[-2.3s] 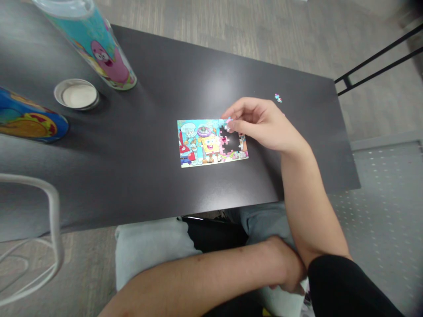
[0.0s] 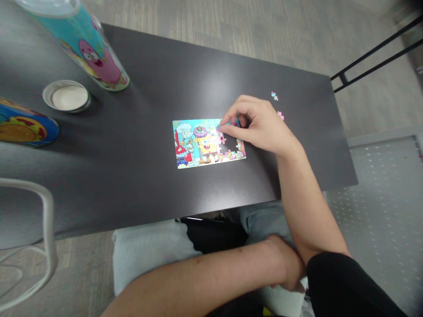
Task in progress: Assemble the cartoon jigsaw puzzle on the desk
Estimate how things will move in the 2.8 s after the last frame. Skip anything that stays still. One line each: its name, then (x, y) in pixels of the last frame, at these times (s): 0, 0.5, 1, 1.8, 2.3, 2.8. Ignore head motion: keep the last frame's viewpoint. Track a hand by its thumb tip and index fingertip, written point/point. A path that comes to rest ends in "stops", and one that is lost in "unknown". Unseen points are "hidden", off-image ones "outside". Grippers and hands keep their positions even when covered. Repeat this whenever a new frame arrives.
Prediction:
pink puzzle piece: (281, 115) (281, 115) (283, 111) (276, 112) (228, 148) (224, 152)
left hand: (291, 297)/(293, 288) (288, 292)/(286, 283) (300, 294)/(284, 281) (306, 297)/(290, 284) (297, 296)/(290, 287) unknown
right hand: (216, 137)/(222, 132) (284, 89)/(290, 92) (272, 120)/(281, 117) (266, 121)/(271, 117) (223, 152)/(225, 146) (217, 158)/(221, 146)

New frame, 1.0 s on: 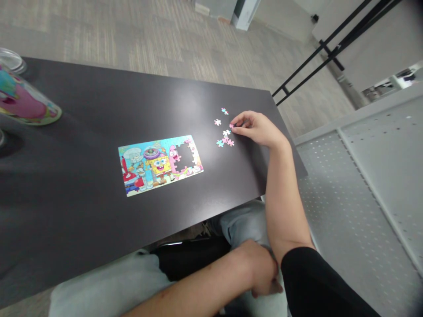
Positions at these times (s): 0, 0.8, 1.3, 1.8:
pink puzzle piece: (232, 126) (219, 129) (179, 169) (177, 172)
right hand: (227, 134)/(234, 130) (214, 137)/(220, 133) (174, 174)/(177, 167) (171, 180)/(173, 168)

